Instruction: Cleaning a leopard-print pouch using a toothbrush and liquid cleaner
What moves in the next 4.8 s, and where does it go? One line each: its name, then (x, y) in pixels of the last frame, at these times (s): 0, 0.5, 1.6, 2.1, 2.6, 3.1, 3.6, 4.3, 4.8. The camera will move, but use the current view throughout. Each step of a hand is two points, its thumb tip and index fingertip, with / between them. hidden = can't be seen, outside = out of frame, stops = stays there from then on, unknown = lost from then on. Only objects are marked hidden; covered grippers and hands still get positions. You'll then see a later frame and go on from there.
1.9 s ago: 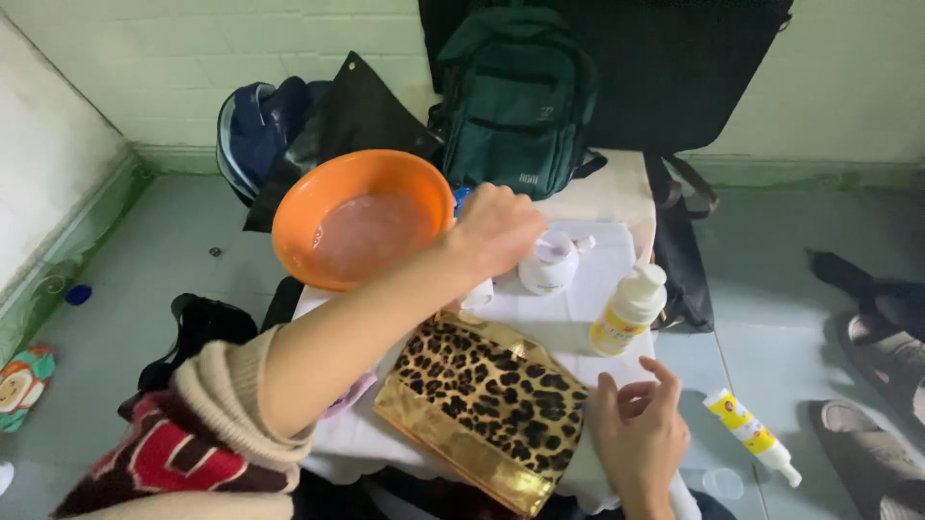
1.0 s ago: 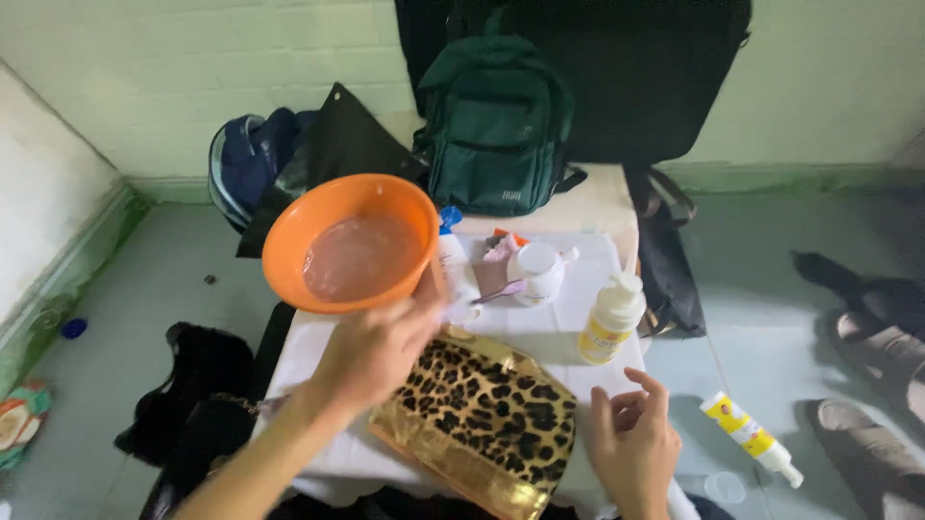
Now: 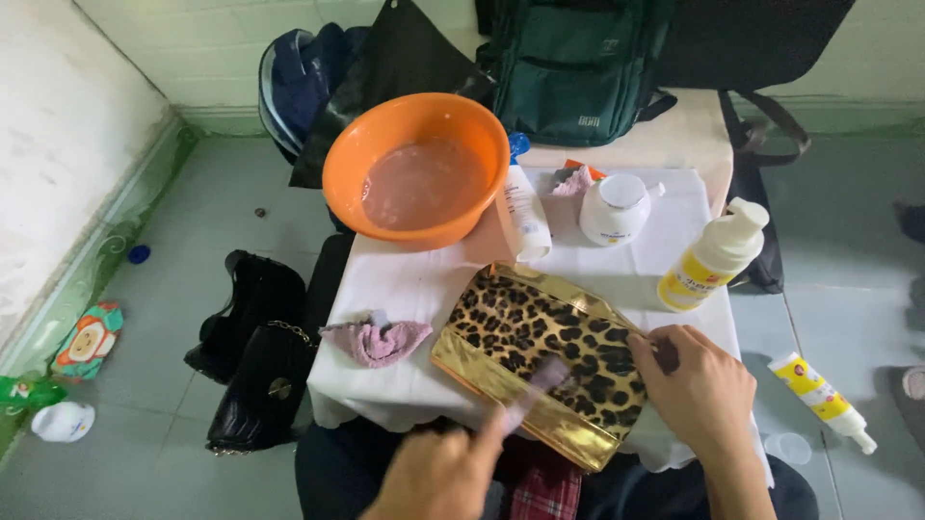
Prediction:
purple and white toothbrush: (516, 412) (524, 409) (532, 417) (541, 444) (500, 384) (423, 340) (414, 356) (408, 359) (432, 382)
leopard-print pouch with gold trim: (541, 363) (524, 358) (531, 347) stops
left hand: (472, 423)/(483, 376) (482, 414)/(490, 373) (498, 443)/(509, 398) (502, 467)/(516, 418) (480, 418)/(482, 374) (410, 395)/(421, 353) (401, 400)/(411, 360) (400, 409)/(407, 369) (413, 417)/(422, 378)
right hand: (639, 340)/(656, 350) (611, 322)/(631, 346) (629, 316)/(646, 345) stops

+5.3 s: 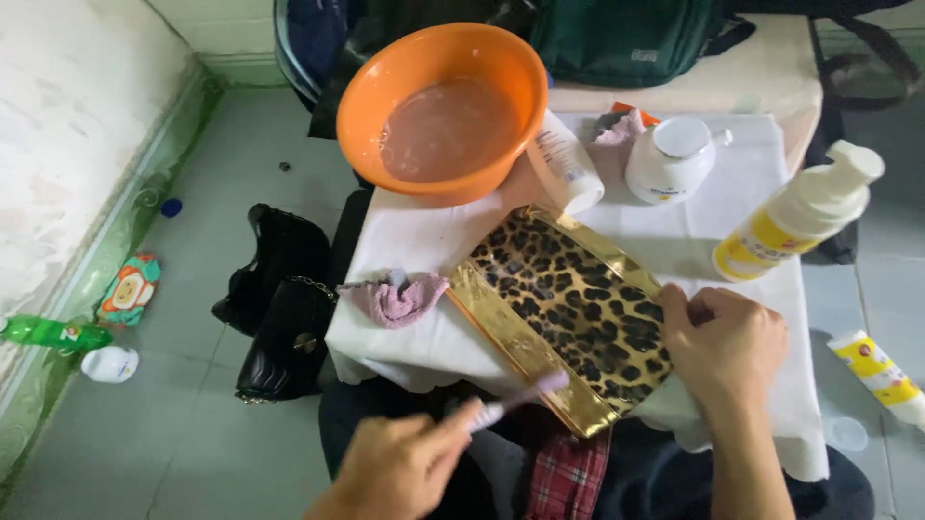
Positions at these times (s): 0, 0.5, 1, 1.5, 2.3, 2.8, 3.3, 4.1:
purple and white toothbrush: (490, 413) (494, 403) (450, 341) (461, 329) (491, 346) (475, 298) (458, 321) (509, 366)
leopard-print pouch with gold trim: (561, 316) (569, 318) (586, 318) (574, 307) (584, 284) (583, 285) (582, 296) (578, 291)
left hand: (452, 433)/(471, 396) (457, 416)/(470, 379) (426, 371)/(436, 336) (437, 365)/(445, 333) (453, 343)/(481, 325) (442, 307)/(469, 287) (434, 318)/(446, 306) (469, 361)/(496, 336)
right hand: (680, 294)/(695, 325) (639, 422)/(641, 356) (616, 438)/(647, 347) (610, 269)/(637, 235) (611, 204)/(634, 200) (614, 229)/(628, 180) (618, 244)/(610, 193) (627, 236)/(616, 206)

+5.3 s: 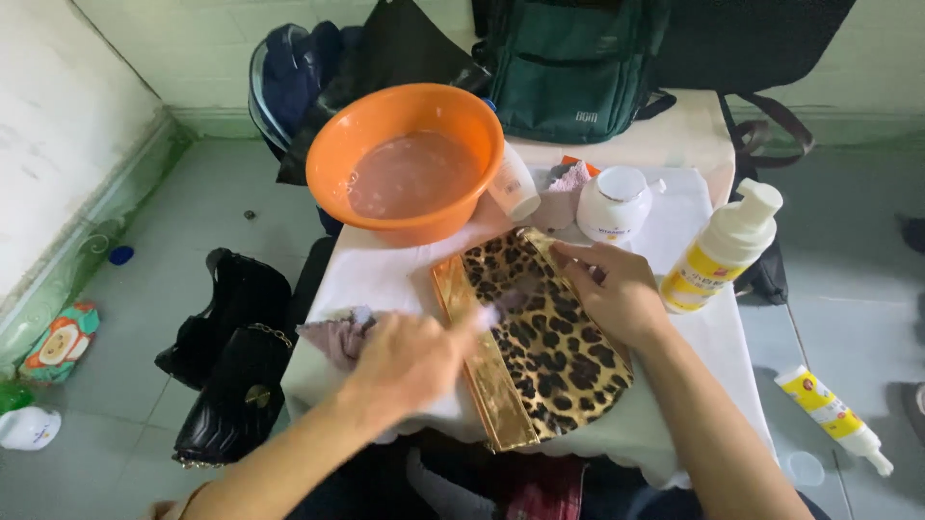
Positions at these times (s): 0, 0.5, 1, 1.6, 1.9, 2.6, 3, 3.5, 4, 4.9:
purple and white toothbrush: (486, 316) (494, 314) (461, 305) (507, 406) (509, 367) (506, 444) (489, 472) (504, 466) (551, 441) (512, 312)
left hand: (465, 345)/(489, 319) (473, 322)/(486, 309) (439, 322)/(451, 290) (460, 425)/(495, 384) (485, 417)/(511, 369) (460, 465)/(490, 430) (450, 497)/(475, 471) (474, 499)/(492, 456) (527, 484)/(537, 433) (508, 361)/(513, 314)

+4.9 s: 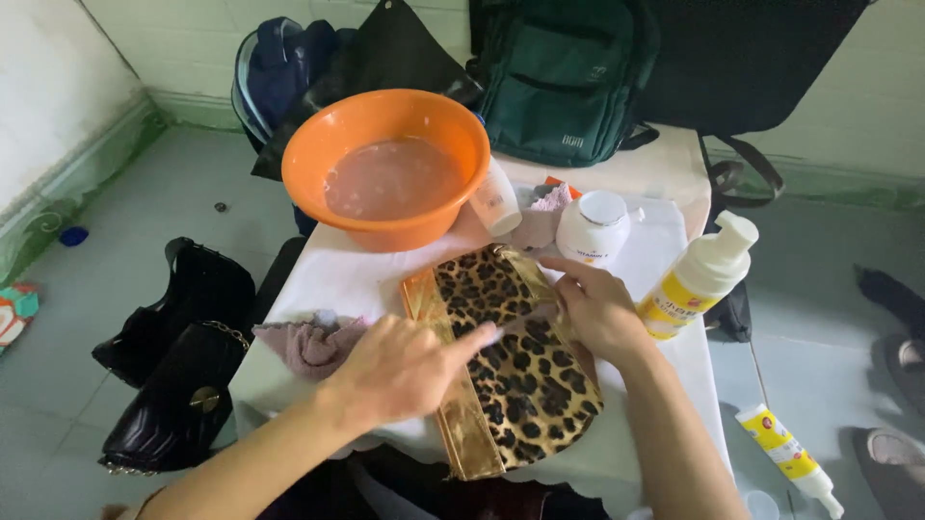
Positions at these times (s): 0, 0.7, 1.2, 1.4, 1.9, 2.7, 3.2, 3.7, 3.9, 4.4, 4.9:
purple and white toothbrush: (494, 334) (514, 380) (513, 384) (495, 350) (484, 380) (473, 440) (441, 427) (419, 418) (402, 350) (430, 385) (397, 332)
left hand: (486, 384)/(495, 336) (481, 382)/(502, 374) (489, 383)/(516, 375) (474, 378)/(506, 366) (456, 380)/(464, 378) (417, 444)/(468, 411) (403, 411)/(434, 399) (377, 407)/(420, 383) (371, 384)/(411, 356) (413, 422)/(444, 403) (370, 373)/(423, 331)
right hand: (568, 286)/(543, 267) (567, 290)/(541, 269) (567, 289)/(537, 268) (564, 290)/(535, 268) (567, 293)/(538, 276) (567, 291)/(541, 278) (539, 291)/(543, 289) (525, 295)/(547, 300) (527, 299)/(551, 303) stops

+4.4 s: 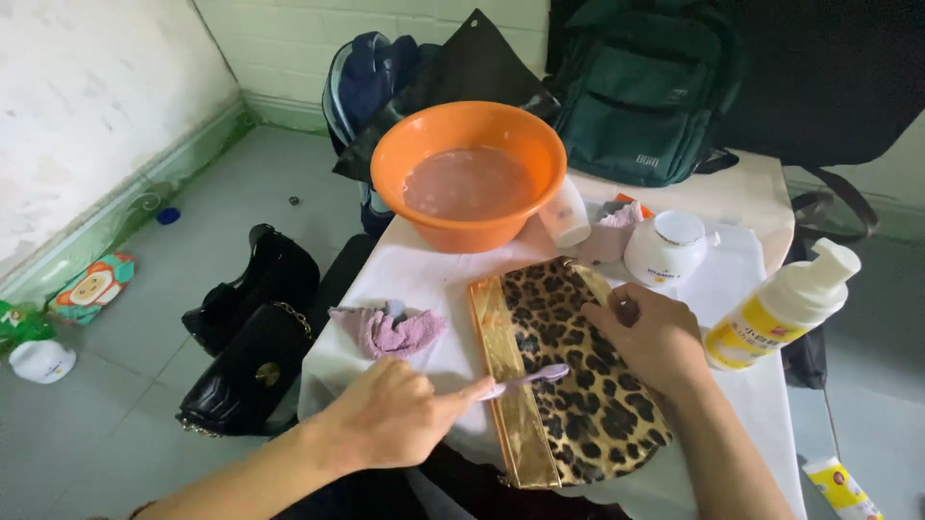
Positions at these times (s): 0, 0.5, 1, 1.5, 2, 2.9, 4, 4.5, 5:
purple and white toothbrush: (493, 389) (462, 333) (471, 308) (508, 338) (531, 384) (550, 472) hidden hidden (607, 491)
left hand: (475, 422)/(505, 408) (434, 370)/(487, 335) (437, 339)/(483, 309) (478, 344)/(511, 323) (495, 385)/(526, 373) (503, 493)/(550, 443) unknown
right hand: (590, 314)/(614, 323) (590, 315)/(614, 326) (587, 308)/(612, 311) (589, 305)/(617, 312) (591, 310)/(608, 324) (591, 307)/(602, 299) (604, 298)/(625, 293) stops

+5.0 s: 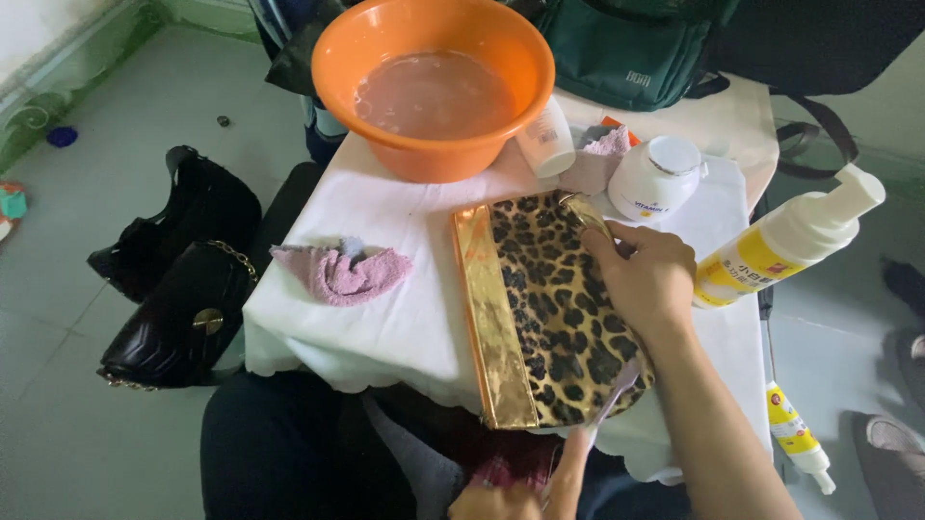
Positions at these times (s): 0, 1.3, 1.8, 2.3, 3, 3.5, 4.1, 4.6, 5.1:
purple and white toothbrush: (588, 433) (525, 332) (531, 411) (477, 300) (512, 310) (478, 254) (526, 315) (507, 263) (560, 338)
left hand: (556, 477)/(572, 433) (478, 369)/(520, 317) (468, 438)/(511, 397) (433, 334)/(459, 284) (494, 355)/(499, 297) (450, 276)/(467, 235) (503, 343)/(508, 305) (480, 288)/(502, 248) (519, 382)/(544, 321)
right hand: (590, 237)/(605, 232) (608, 223)/(611, 255) (602, 234)/(602, 242) (601, 238)/(594, 224) (604, 235)/(597, 237) (605, 240)/(599, 236) (609, 236)/(597, 236) (607, 238)/(598, 236) (621, 232)/(609, 211)

